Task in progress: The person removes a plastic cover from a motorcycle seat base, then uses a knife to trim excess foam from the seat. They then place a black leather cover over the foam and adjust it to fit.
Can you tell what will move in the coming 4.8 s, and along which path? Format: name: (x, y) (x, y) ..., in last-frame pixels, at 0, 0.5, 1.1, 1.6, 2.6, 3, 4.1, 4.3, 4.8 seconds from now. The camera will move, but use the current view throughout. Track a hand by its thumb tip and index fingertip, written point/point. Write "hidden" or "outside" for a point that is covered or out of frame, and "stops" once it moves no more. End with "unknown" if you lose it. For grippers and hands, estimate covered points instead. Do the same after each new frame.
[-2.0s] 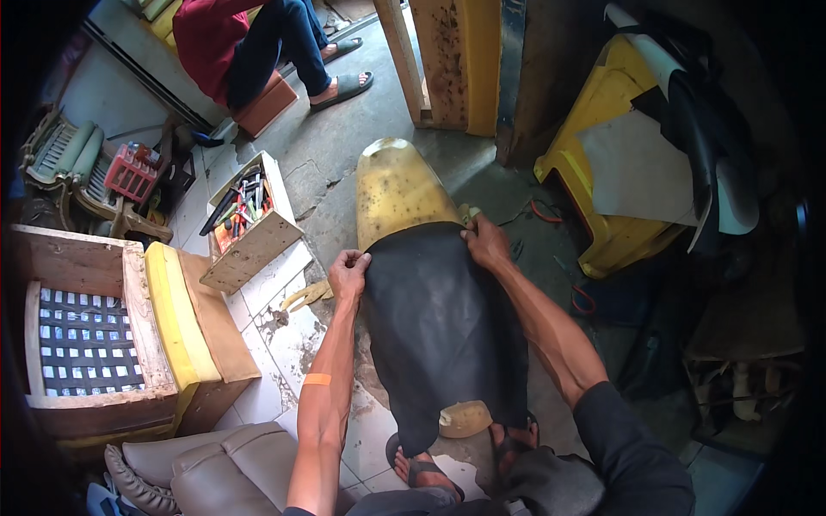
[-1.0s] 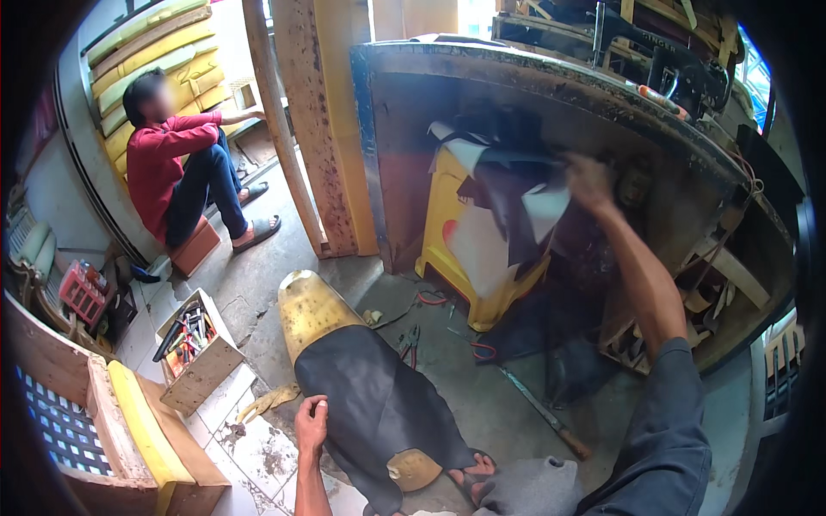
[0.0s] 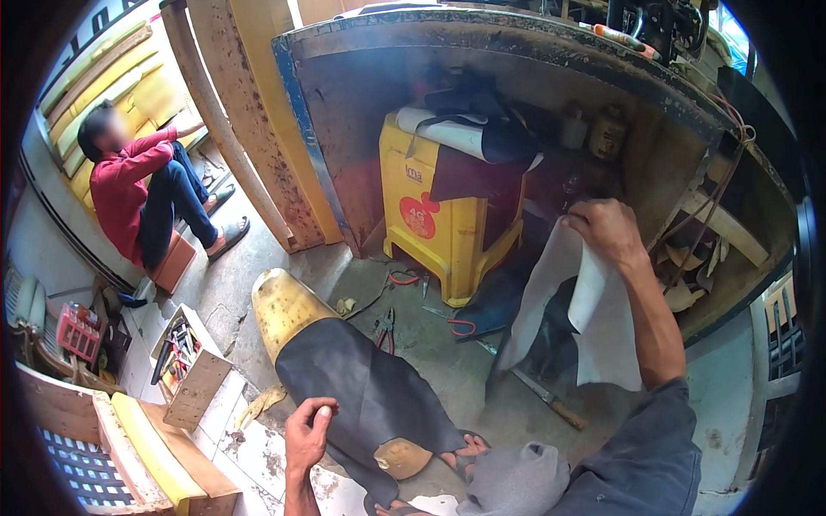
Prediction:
forked grey-backed vinyl offcut: (574, 297) (490, 306) stops
bunch of black and pale grey vinyl offcuts: (467, 144) (491, 120) (629, 202) (583, 231) (553, 282) stops
left hand: (326, 407)/(334, 404) (331, 413)/(338, 408) (314, 419)/(321, 418) (307, 424)/(314, 423) (325, 431)/(330, 426) outside unknown
right hand: (578, 212)/(583, 204) (539, 100)/(540, 99) (647, 123)/(652, 116) (608, 145)/(611, 133) (561, 362)/(568, 351) (279, 309)/(265, 278) (117, 441)/(103, 421) unknown

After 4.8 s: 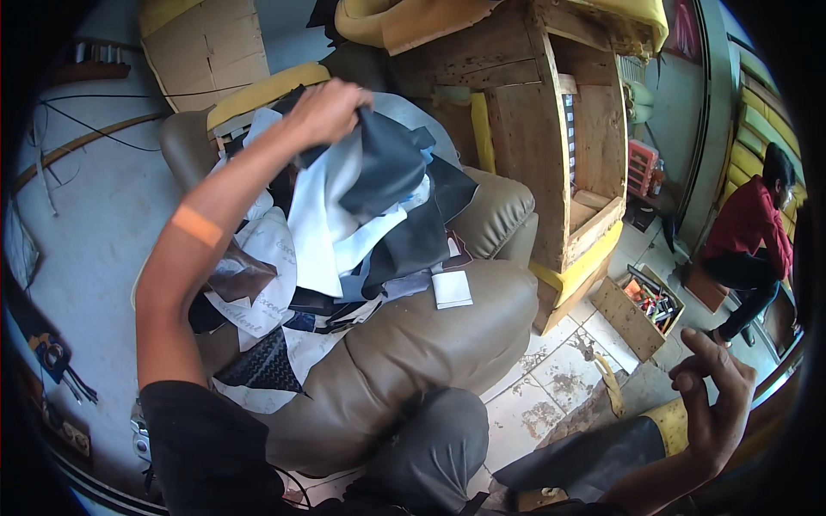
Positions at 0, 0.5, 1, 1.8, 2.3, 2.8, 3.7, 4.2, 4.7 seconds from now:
large black vinyl sheet with grey backing: (355, 181) (550, 149) (691, 267) (691, 312) (688, 504) hidden hidden hidden hidden
black vinyl panel: (416, 245) (416, 245) (416, 245) (416, 245) (416, 245) (502, 445) (311, 96) (280, 141) (280, 141)
bright blue and white vinyl scraps: hidden hidden (340, 258) (340, 258) (340, 258) (340, 258) (340, 258) (264, 234) (235, 259)
left hand: (346, 116)/(363, 110) outside (665, 74)/(665, 63) (632, 122)/(637, 121) (601, 322)/(600, 305) (509, 431)/(519, 410) (237, 114)/(223, 106) (218, 206)/(221, 189) (180, 245)/(161, 243)
right hand: (686, 379)/(693, 330) (622, 306)/(687, 213) (755, 305)/(753, 291) (769, 339)/(770, 329) unknown

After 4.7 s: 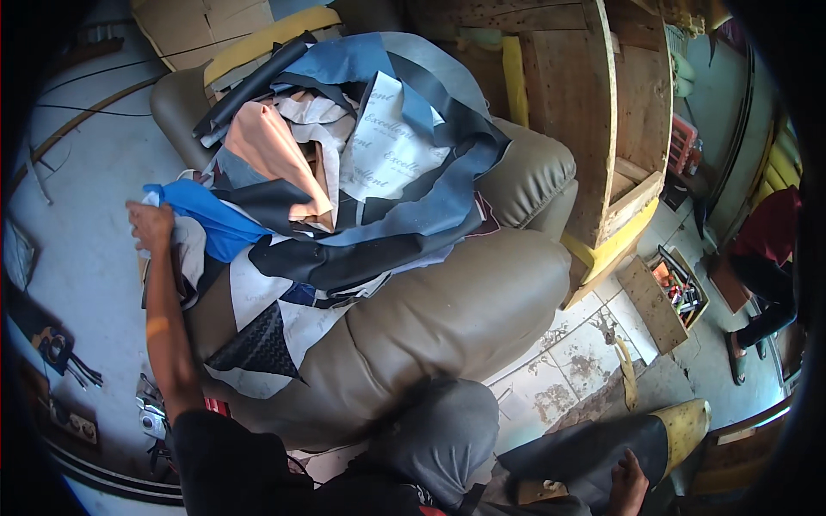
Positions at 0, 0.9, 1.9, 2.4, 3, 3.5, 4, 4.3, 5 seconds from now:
rounded black vinyl scrap with white backing: (310, 258) (154, 85) (313, 283) stops
white-backed vinyl scrap with lettering: (387, 144) (387, 144) (187, 40) (151, 197) stops
peach and blue vinyl scrap: (274, 152) (274, 152) (274, 152) (274, 152) (214, 168) (234, 170) (227, 172) (229, 180) (229, 180)
long black vinyl strip: hidden hidden hidden hidden hidden hidden (283, 95) (279, 123) (212, 133)
left hand: (149, 211)/(130, 211) (155, 38)/(145, 30) (133, 10)/(132, 12) (310, 123)/(321, 99) (264, 218)/(266, 192) (302, 199)/(302, 177) (293, 186)/(309, 177) (238, 96)/(246, 83) (130, 181)/(123, 186)
right hand: (612, 466)/(621, 451) (595, 470)/(604, 447) (593, 463)/(600, 441) (600, 453)/(607, 426) (567, 470)/(573, 444) (568, 469)/(575, 443) (570, 460)/(575, 435) (570, 456)/(575, 437) (570, 468)/(570, 451)

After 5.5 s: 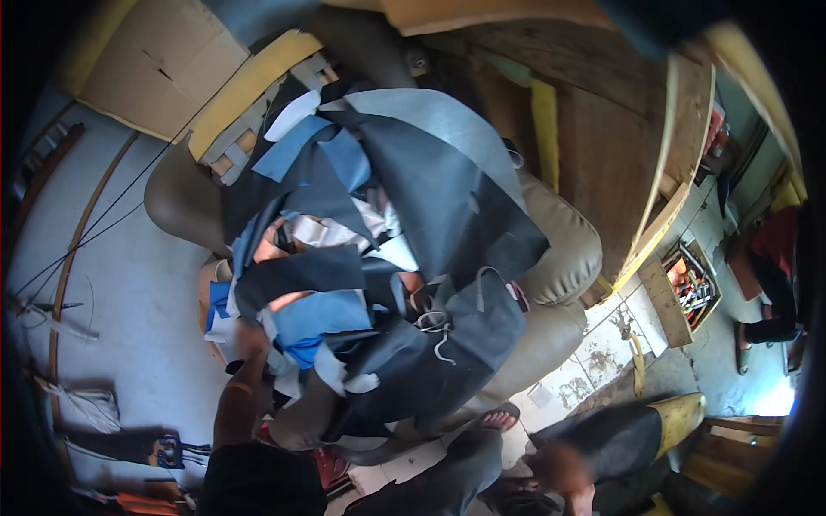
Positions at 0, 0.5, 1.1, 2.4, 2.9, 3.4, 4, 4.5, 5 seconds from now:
long black vinyl strip: (297, 275) (350, 332) hidden hidden hidden hidden hidden hidden hidden
ragged black vinyl offcut with grey backing: hidden hidden hidden (321, 108) (327, 148) (201, 192) hidden hidden hidden
narrow black vinyl offcut with pale backing: hidden hidden hidden hidden hidden hidden (127, 279) (162, 193) (211, 352)
left hand: (263, 321)/(246, 318) (297, 337)/(278, 338) (297, 360)/(281, 341) (233, 360)/(246, 378) (243, 391)/(249, 373) (254, 364)/(253, 349) (193, 170)/(192, 85) (201, 208)/(213, 192) (141, 306)/(139, 300)
right hand: (534, 458)/(540, 435) (313, 175)/(365, 152) (306, 349)/(324, 318) (322, 146)/(324, 130) (321, 184)/(323, 184) (129, 353)/(129, 320) unknown

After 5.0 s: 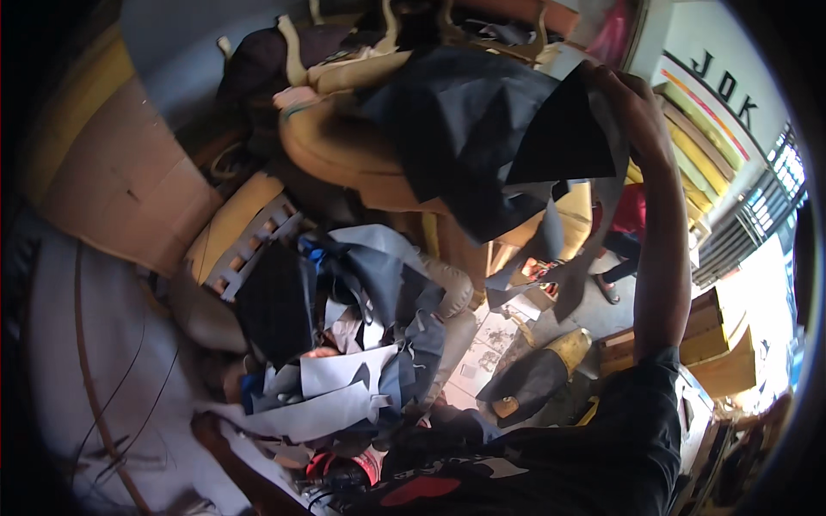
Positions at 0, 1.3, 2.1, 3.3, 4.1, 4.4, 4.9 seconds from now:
black stitched seat cover: (275, 303) (275, 303) (250, 416) hidden hidden hidden hidden
narrow black vinyl offcut with pale backing: (297, 417) (316, 412) (389, 514) (347, 441) (355, 440) (357, 439) hidden
tan leather piece: hidden hidden (297, 370) (324, 394) (350, 371) (353, 357) (353, 357)
wide black leather sheet with white backing: hidden hidden (265, 313) (265, 313) (266, 326) (233, 377) (309, 419)
left hand: (199, 420)/(193, 417) (296, 471)/(279, 468) (343, 515)/(347, 514) (346, 437)/(315, 441) (381, 385)/(357, 369) (342, 437)/(327, 440) (352, 447)/(352, 450)
right hand: (579, 76)/(569, 83) (379, 346)/(374, 337) (287, 441)/(272, 432) (353, 402)/(350, 395) (276, 321)/(283, 320) (279, 407)/(279, 403) (329, 379)/(331, 379)

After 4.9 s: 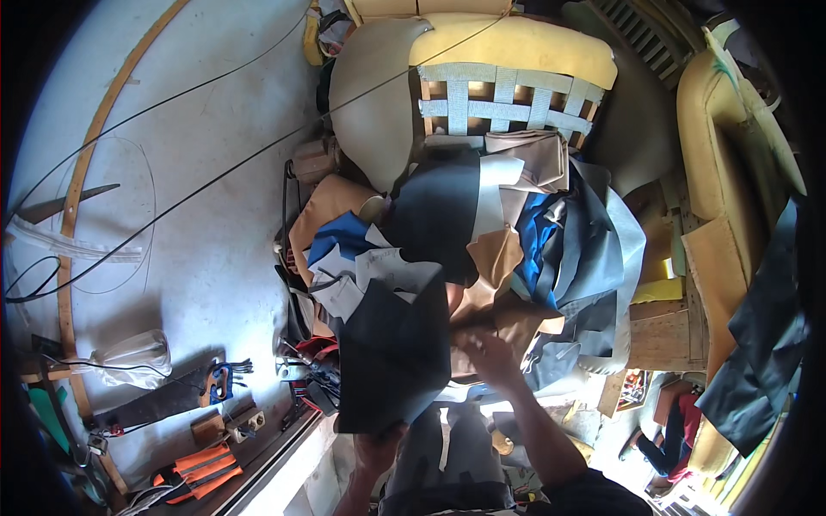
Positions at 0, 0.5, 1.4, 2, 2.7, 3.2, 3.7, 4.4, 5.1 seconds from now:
narrow black vinyl offcut with pale backing: hidden hidden (398, 434) (411, 434) hidden hidden hidden (579, 427) outside
wide black leather sheet with white backing: (391, 355) (379, 371) (381, 369) (432, 393) (478, 425) outside outside (585, 479) (570, 479)
small black leather panel: (436, 213) (440, 210) (596, 264) (543, 366) (543, 366) hidden hidden hidden hidden
left hand: (402, 427)/(395, 422) (386, 438)/(381, 438) (377, 430)/(367, 423) (429, 462)/(452, 448) (414, 472)/(418, 454) (462, 505)/(478, 499) (546, 493)/(548, 488) (598, 425)/(600, 410) (532, 497)/(529, 498)
right hand: (465, 339)/(463, 334) (473, 204)/(484, 200) (644, 285)/(652, 274) (520, 411)/(522, 396) (514, 464)/(513, 467) outside outside (538, 509)/(531, 504) outside

